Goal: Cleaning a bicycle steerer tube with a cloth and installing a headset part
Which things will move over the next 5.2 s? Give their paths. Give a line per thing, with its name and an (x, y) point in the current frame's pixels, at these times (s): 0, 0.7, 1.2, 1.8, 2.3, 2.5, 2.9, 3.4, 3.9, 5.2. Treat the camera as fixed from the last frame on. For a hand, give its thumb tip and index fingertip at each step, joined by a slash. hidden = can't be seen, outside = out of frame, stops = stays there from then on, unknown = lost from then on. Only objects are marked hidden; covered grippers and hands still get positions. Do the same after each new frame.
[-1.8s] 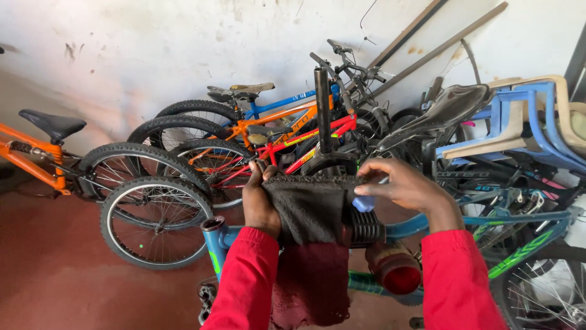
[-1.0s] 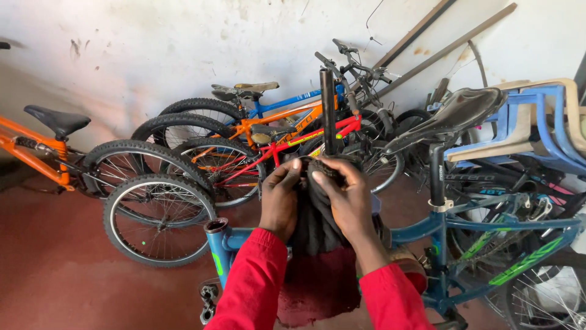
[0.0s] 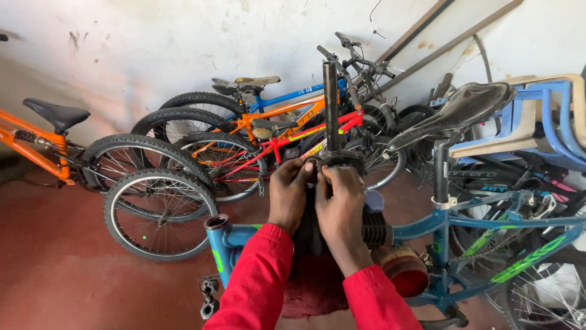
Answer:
grease-stained maroon cloth: (312, 243) (320, 248) (325, 249) (316, 245) (314, 247) (317, 246) (318, 247) (319, 249) (321, 246) (316, 246)
small dark headset ring: (313, 167) (317, 179) (325, 182) (318, 167) (314, 174) (316, 176) (323, 170) (320, 178) (322, 168) (314, 166)
left hand: (315, 164)/(313, 162) (317, 175)/(320, 167) (324, 179)/(329, 176) (321, 170)/(314, 153) (318, 174)/(319, 164) (318, 175)/(322, 165) (327, 174)/(326, 168) (324, 177)/(323, 165) (335, 175)/(328, 167) (312, 164)/(310, 155)
right hand: (322, 173)/(323, 170) (329, 177)/(332, 175) (332, 174)/(333, 171) (328, 171)/(331, 170) (326, 172)/(328, 171) (326, 169)/(326, 168) (333, 172)/(339, 170) (331, 174)/(332, 171) (333, 166)/(337, 162) (324, 171)/(330, 166)

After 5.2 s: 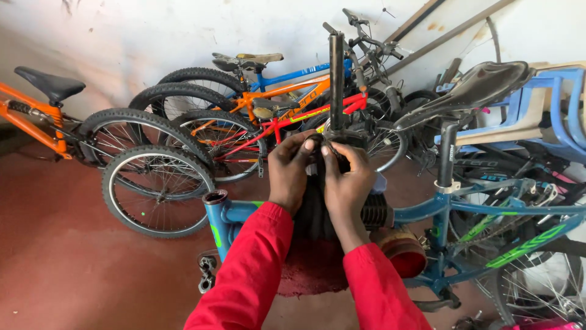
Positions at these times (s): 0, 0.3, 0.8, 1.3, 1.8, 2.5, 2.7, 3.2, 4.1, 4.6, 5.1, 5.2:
grease-stained maroon cloth: (314, 225) (315, 225) (320, 228) (317, 226) (325, 227) (324, 224) (321, 220) (323, 216) (325, 218) (319, 225) stops
small dark headset ring: (316, 144) (319, 150) (323, 153) (320, 153) (319, 155) (323, 156) (305, 151) (320, 158) (309, 151) (315, 150) (323, 148) (322, 147)
left hand: (313, 142)/(312, 132) (319, 148)/(322, 137) (336, 154)/(337, 144) (323, 152)/(326, 145) (327, 159)/(333, 150) (338, 150)/(336, 146) (316, 137)/(319, 138) (344, 151)/(338, 141) (312, 146)/(321, 139) (321, 153)/(325, 143) (329, 151)/(327, 128) (327, 150)/(326, 134)
right hand: (326, 149)/(332, 144) (330, 152)/(333, 149) (333, 147)/(336, 142) (330, 151)/(335, 147) (326, 147)/(329, 141) (346, 142)/(341, 136) (347, 135)/(340, 129) (345, 142)/(354, 143) (336, 138)/(341, 141) (331, 150)/(331, 135) (336, 149)/(335, 139) (335, 148)/(337, 142)

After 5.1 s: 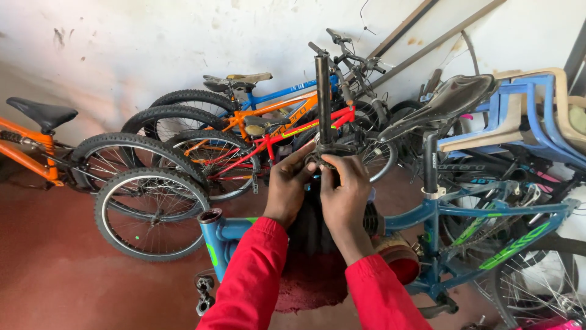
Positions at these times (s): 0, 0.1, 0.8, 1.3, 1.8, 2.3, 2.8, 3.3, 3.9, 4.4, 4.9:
left hand: (318, 165)/(315, 143) (316, 164)/(314, 149) (324, 164)/(315, 150) (306, 159)/(307, 150) (325, 169)/(323, 157) (309, 158)/(304, 148) (308, 163)/(311, 159) (313, 161)/(311, 149) (312, 163)/(316, 154) (318, 170)/(312, 152) (311, 161)/(313, 150)
right hand: (324, 163)/(322, 154) (323, 162)/(324, 157) (325, 160)/(327, 155) (313, 161)/(317, 156) (325, 157)/(325, 152) (317, 164)/(320, 157) (319, 166)/(323, 166) (321, 161)/(325, 159) (321, 169)/(327, 168) (327, 162)/(326, 161) (317, 168)/(325, 169)

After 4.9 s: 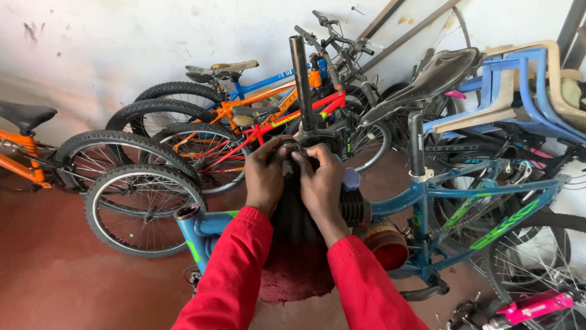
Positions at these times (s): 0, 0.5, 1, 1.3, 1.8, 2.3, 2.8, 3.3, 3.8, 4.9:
small dark headset ring: (290, 151) (289, 155) (283, 145) (287, 154) (282, 147) (288, 158) (284, 146) (290, 163) (288, 151) (279, 157)
left hand: (288, 147)/(290, 136) (288, 150)/(293, 144) (280, 145)/(280, 135) (288, 153)/(287, 142) (282, 147)/(281, 133) (287, 157)/(293, 154) (284, 147)/(284, 137) (288, 164)/(292, 153) (291, 152)/(290, 139) (278, 156)/(283, 148)
right hand: (295, 154)/(303, 154) (300, 152)/(301, 152) (288, 153)/(298, 148) (298, 155)/(301, 154) (288, 155)/(297, 150) (294, 157)/(293, 155) (292, 151)/(298, 147) (298, 159)/(295, 157) (297, 151)/(304, 148) (306, 147)/(308, 142)

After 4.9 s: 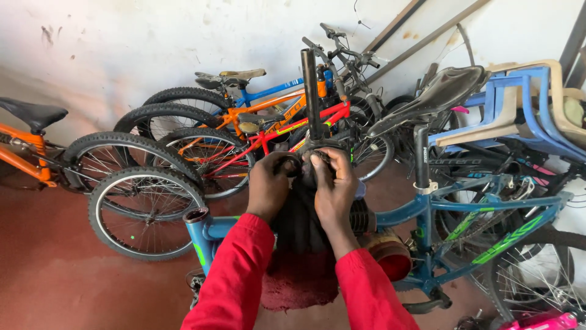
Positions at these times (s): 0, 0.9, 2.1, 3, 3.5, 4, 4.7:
small dark headset ring: (289, 166) (262, 159) (293, 153) (295, 157) (288, 158) (296, 157) (292, 160)
left hand: (288, 164)/(293, 157) (269, 148)/(274, 147) (297, 157)/(299, 142) (297, 160)/(299, 148) (290, 158)/(297, 147) (300, 157)/(303, 145) (297, 161)/(293, 148)
right hand: (317, 157)/(319, 152) (290, 167)/(302, 169) (309, 156)/(315, 153) (306, 160)/(310, 160) (295, 156)/(295, 157) (303, 158)/(308, 157) (296, 161)/(302, 152)

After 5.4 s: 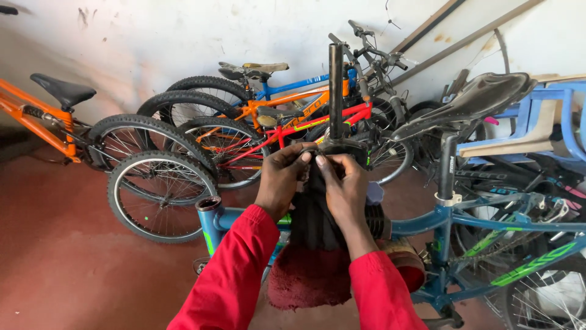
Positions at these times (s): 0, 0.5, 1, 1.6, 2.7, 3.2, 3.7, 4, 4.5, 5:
small dark headset ring: (310, 154) (311, 175) (310, 154) (311, 163) (314, 159) (317, 162) (311, 160) (314, 172) (312, 157) (314, 167)
left hand: (311, 155)/(313, 145) (313, 173)/(320, 169) (312, 156)/(310, 149) (310, 165)/(317, 155) (311, 162)/(314, 148) (321, 169)/(318, 157) (310, 161)/(319, 150) (311, 174)/(320, 166) (315, 160)/(315, 144) (319, 170)/(322, 156)

